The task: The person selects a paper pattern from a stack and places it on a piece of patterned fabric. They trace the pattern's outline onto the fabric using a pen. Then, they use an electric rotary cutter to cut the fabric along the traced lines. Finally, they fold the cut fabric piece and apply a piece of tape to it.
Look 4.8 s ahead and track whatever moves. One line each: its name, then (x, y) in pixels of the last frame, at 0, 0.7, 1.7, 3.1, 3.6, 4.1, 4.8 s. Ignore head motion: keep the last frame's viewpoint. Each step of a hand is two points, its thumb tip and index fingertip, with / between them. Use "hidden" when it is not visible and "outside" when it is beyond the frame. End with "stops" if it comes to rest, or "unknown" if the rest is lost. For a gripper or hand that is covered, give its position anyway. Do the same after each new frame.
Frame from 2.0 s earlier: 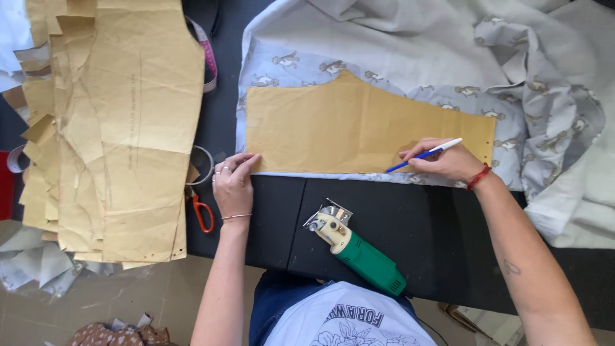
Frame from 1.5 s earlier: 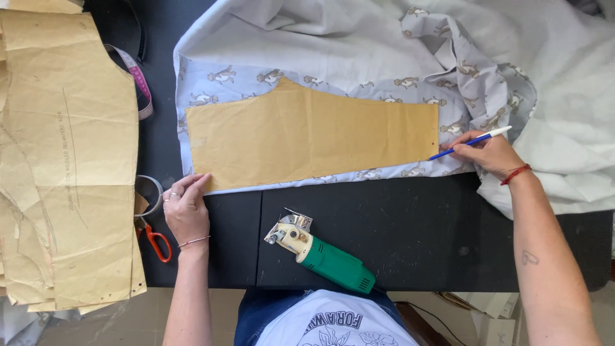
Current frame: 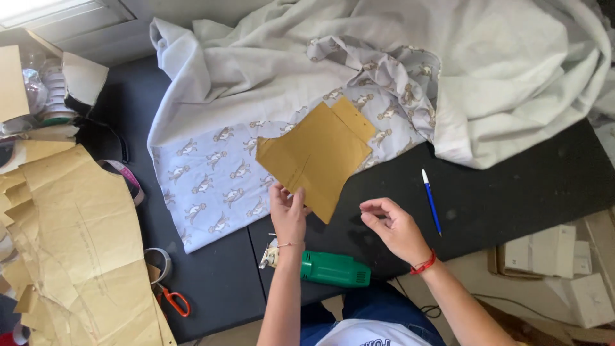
brown paper trouser pattern: (315, 154) outside outside hidden hidden hidden hidden
green electric rotary cutter: (322, 267) (322, 267) (322, 267) (441, 216) (433, 183) (422, 162) (395, 121)
left hand: (302, 187)/(294, 181) outside outside (349, 183)/(353, 173) (383, 166)/(384, 148) stops
right hand: (364, 215)/(362, 206) outside outside (428, 225)/(439, 216) (418, 190)/(432, 179) (406, 163)/(419, 156) (368, 130)/(382, 122)

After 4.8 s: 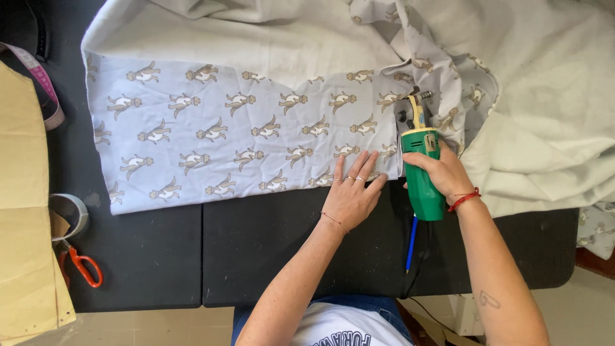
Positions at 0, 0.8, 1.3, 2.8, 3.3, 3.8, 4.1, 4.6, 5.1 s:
green electric rotary cutter: (421, 159) (446, 100) (423, 92) (236, 61) (229, 29) (206, 47) (191, 62) (126, 85) (142, 111)
left hand: (379, 190)/(384, 176) (370, 162)/(375, 142) (370, 162)/(373, 141) (142, 189)/(127, 169) (138, 189)/(125, 170) (137, 190)/(124, 172) stops
right hand: (387, 160)/(404, 151) (456, 124)/(436, 100) (435, 119)/(414, 87) (259, 90)/(264, 66) (271, 34)/(236, 19) (252, 54)/(231, 47) (234, 79)/(220, 61) (175, 109)/(171, 85) (194, 143)/(175, 94)

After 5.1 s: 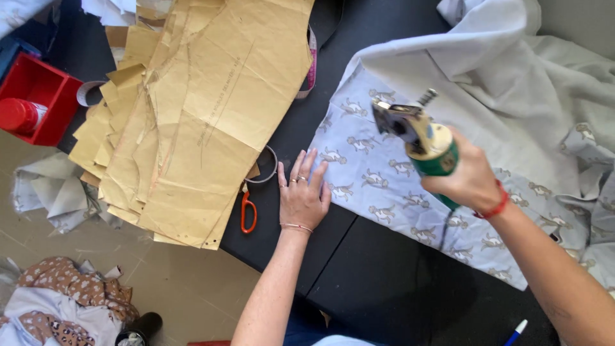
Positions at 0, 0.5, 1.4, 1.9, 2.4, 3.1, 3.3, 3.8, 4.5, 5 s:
green electric rotary cutter: (430, 149) (588, 340) (578, 290) (544, 275) (489, 251) (431, 228) (416, 223) (371, 205) (324, 247) (303, 226)
narrow printed fabric strip: hidden hidden hidden hidden hidden hidden hidden hidden (397, 246) (381, 243)
left hand: (325, 182)/(327, 163) (408, 263)/(423, 255) (499, 309)/(523, 294) (499, 306)/(522, 294) (492, 298)/(515, 284) (313, 226)/(325, 217) (294, 199)/(300, 187) (293, 183)/(291, 182) (292, 183)/(286, 184) (290, 184)/(285, 186)
right hand: (416, 181)/(423, 136) outside/(583, 334) (587, 317)/(564, 278) (556, 303)/(534, 267) (496, 281)/(479, 239) (436, 258)/(429, 219) (418, 253)/(416, 215) (371, 231)/(372, 197) (296, 251)/(328, 236) (279, 214)/(310, 223)

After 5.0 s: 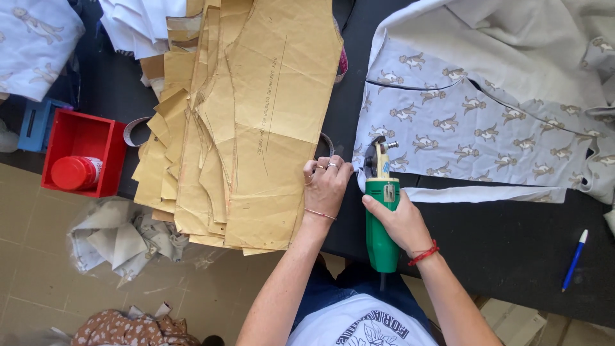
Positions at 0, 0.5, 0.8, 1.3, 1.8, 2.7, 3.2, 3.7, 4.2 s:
green electric rotary cutter: (382, 202) (382, 146) (390, 136) (469, 222) (498, 238) (541, 254) (611, 285) outside outside
large light blue printed fabric: (529, 53) (529, 53) (529, 53) (529, 53) (529, 53) (529, 53) (529, 53) (529, 53) outside
printed fabric trouser-leg piece: (466, 137) (466, 137) (466, 137) (466, 137) (466, 137) (466, 137) (466, 137) (465, 158) (429, 155)
narrow printed fabric strip: (461, 195) (465, 196) (462, 202) (182, 277) (67, 266) (125, 241) hidden hidden hidden
left hand: (350, 168)/(347, 171) (344, 173)/(342, 177) (349, 195)/(343, 195) outside outside (136, 261)/(88, 283) (368, 167)/(347, 147) (363, 160)/(362, 124) (527, 121)/(517, 103)
right hand: (361, 196)/(383, 198) (354, 134)/(375, 140) (364, 137)/(378, 135) (471, 212)/(454, 215) (501, 230)/(483, 231) (537, 245)/(522, 249) (587, 283)/outside outside outside/(614, 181)

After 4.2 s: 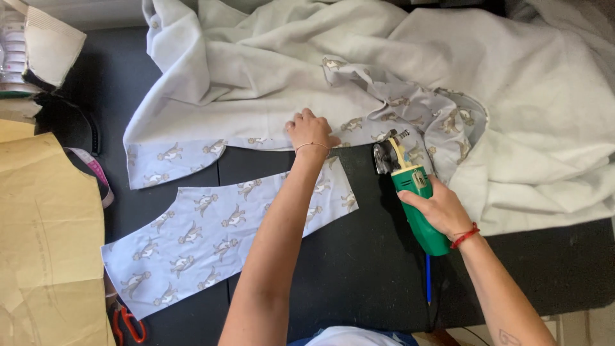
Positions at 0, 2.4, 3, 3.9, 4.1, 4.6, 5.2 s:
blue pen with white cap: (428, 277) hidden outside (308, 299) (252, 312) outside outside
green electric rotary cutter: (414, 192) hidden (471, 293) stops
large light blue printed fabric: (375, 96) (238, 179) stops
printed fabric trouser-leg piece: (223, 231) (223, 231) (199, 257) (233, 234) stops
roll of masking tape: (108, 281) (108, 281) (108, 281) (108, 281) (108, 282) outside outside
left hand: (338, 141)/(322, 128) outside (95, 317)/(98, 312) (188, 278)/(173, 263) (130, 303)/(115, 295) outside outside
right hand: (395, 192)/(411, 185) (373, 286)/(377, 276) (392, 327)/(397, 326) (311, 287)/(313, 277) (254, 302)/(256, 292) outside outside

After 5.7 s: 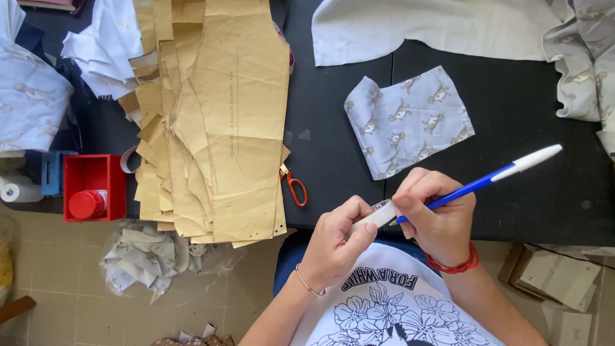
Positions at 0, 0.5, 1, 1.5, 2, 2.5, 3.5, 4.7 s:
blue pen with white cap: (476, 185) (474, 186) (474, 188) (485, 189) (408, 245) (405, 227) (434, 131) (434, 160)
printed fabric trouser-leg piece: (407, 121) (407, 121) (407, 121) (407, 121) (407, 121) (407, 121) (407, 121) outside
roll of masking tape: (377, 215) (379, 217) (376, 219) (379, 215) (339, 192) (332, 192) (290, 146) (301, 154)
left hand: (372, 224)/(364, 232) (377, 229)/(371, 236) (375, 231)/(371, 238) (375, 227)/(374, 231) (358, 205)/(359, 205) (352, 195)/(356, 185) (315, 142)/(314, 122) outside
right hand: (397, 196)/(405, 206) (385, 193)/(395, 209) (384, 194)/(396, 215) (407, 183)/(408, 207) (366, 194)/(363, 189) (372, 188)/(368, 191) (421, 127)/(427, 123) (409, 152)/(415, 150)

